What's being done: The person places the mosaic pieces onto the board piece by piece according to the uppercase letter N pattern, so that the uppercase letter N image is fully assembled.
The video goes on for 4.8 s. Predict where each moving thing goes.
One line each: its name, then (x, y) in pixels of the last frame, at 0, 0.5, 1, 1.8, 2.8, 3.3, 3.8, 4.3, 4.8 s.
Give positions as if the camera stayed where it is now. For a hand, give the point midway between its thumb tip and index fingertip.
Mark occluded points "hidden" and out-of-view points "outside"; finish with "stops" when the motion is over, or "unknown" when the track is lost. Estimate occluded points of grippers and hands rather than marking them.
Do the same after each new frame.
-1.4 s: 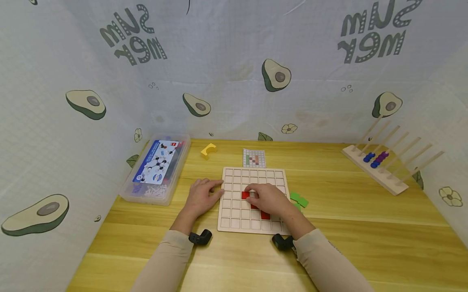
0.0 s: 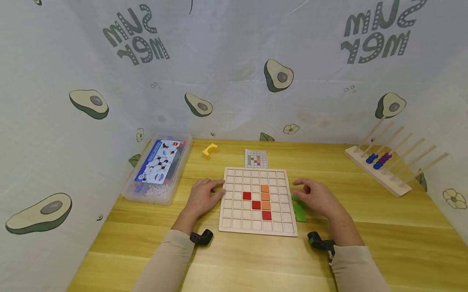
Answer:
green square tile: (295, 197) (296, 195) (296, 195) (296, 196) (281, 192) (261, 194) (245, 194) (239, 191) (238, 190)
right hand: (302, 190) (304, 198) (304, 197) (307, 199) (292, 195) (272, 197) (256, 196) (248, 193) (246, 190)

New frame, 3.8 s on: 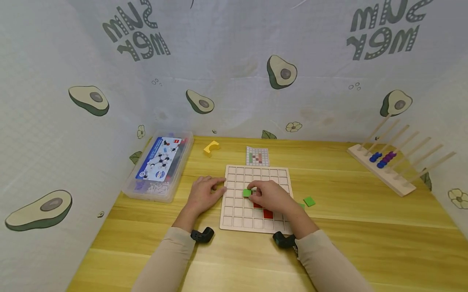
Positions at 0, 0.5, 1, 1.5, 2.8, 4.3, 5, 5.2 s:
green square tile: (246, 193) (240, 190) (239, 188) stops
right hand: (257, 195) (250, 191) (248, 188) (248, 186) (282, 190) (318, 203) stops

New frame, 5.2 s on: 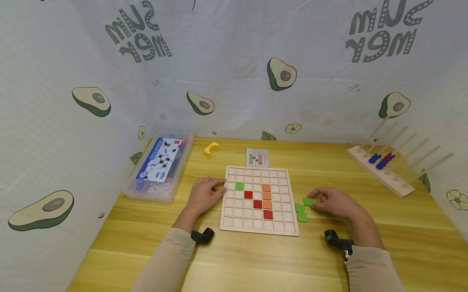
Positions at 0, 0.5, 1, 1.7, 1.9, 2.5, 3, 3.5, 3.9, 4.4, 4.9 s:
green square tile: (308, 201) (304, 199) (287, 196) (264, 195) (258, 197) (245, 196) (240, 195) stops
right hand: (319, 204) (315, 202) (297, 199) (274, 199) (268, 200) (254, 199) (249, 198) (249, 196) (248, 196) (259, 198) (281, 199)

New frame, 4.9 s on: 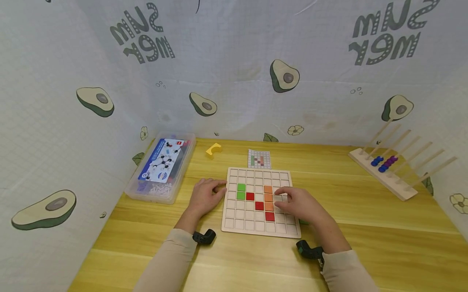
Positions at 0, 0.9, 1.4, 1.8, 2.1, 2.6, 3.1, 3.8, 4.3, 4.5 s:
right hand: (283, 201) (308, 208) (311, 205) (316, 207) (317, 209) (317, 209) (316, 209) (316, 208) stops

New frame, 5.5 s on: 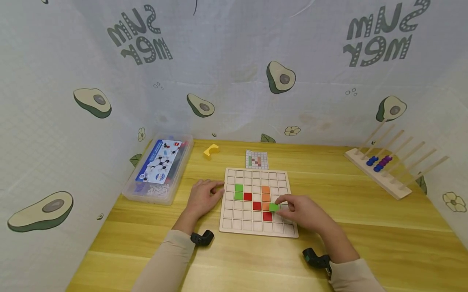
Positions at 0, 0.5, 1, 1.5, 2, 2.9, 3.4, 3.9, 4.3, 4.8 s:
green square tile: (274, 208) (258, 211) (250, 208) (244, 205) (238, 204) stops
green square tile: (301, 219) (301, 219) (301, 219) (301, 219) (301, 219) (301, 218) (301, 218) (300, 219) (299, 215) (271, 209)
right hand: (285, 211) (270, 214) (261, 212) (255, 208) (249, 206) (278, 209) (308, 219) (312, 224) (310, 219) (284, 213)

